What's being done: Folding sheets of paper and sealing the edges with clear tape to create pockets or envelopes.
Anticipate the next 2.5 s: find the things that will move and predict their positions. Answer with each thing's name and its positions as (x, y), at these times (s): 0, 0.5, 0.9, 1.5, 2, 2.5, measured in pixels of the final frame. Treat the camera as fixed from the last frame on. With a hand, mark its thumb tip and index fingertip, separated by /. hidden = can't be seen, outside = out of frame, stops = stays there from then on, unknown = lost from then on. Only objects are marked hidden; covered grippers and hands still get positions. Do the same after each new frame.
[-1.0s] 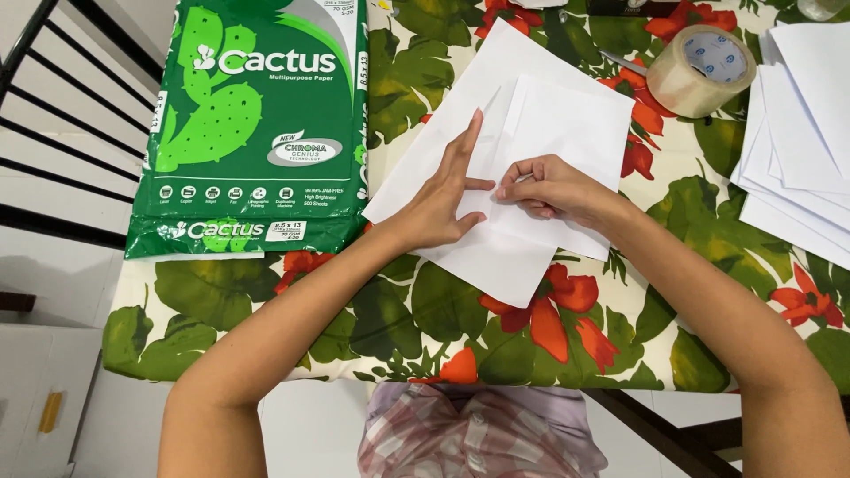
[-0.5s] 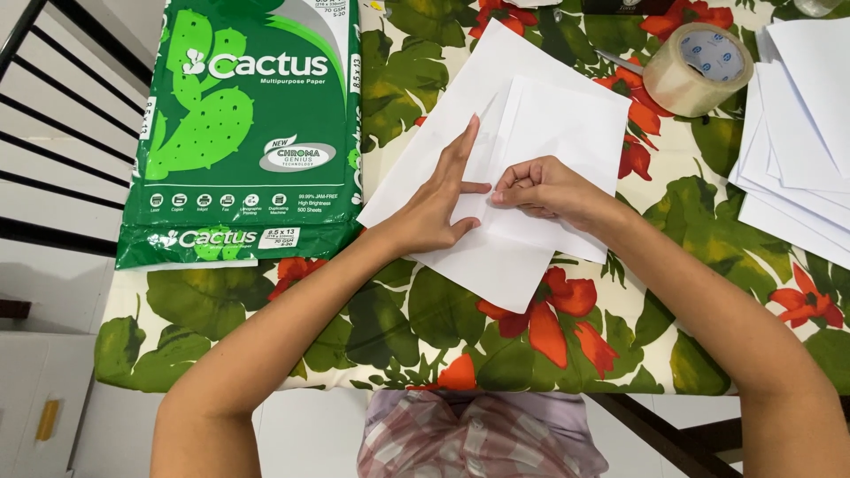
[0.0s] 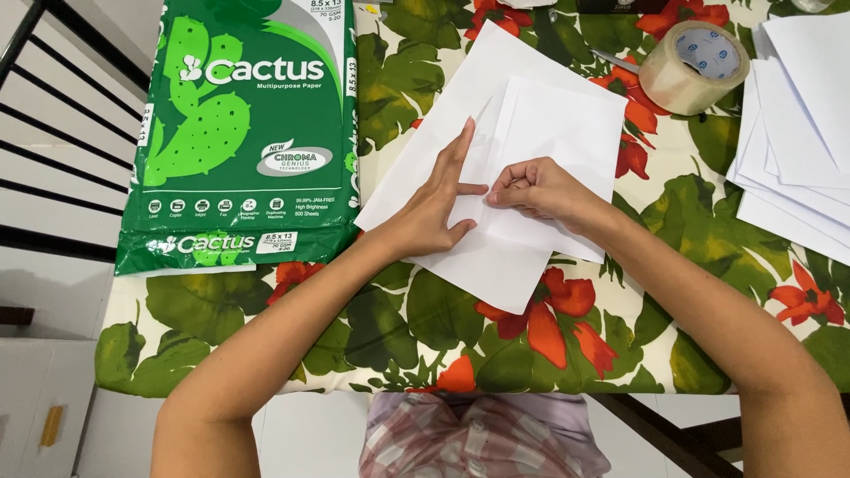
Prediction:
right hand: (493, 203)/(492, 202) (493, 203)/(494, 201) (495, 208)/(493, 202) (490, 224)/(492, 202) (490, 208)/(504, 179) (492, 196)/(503, 177)

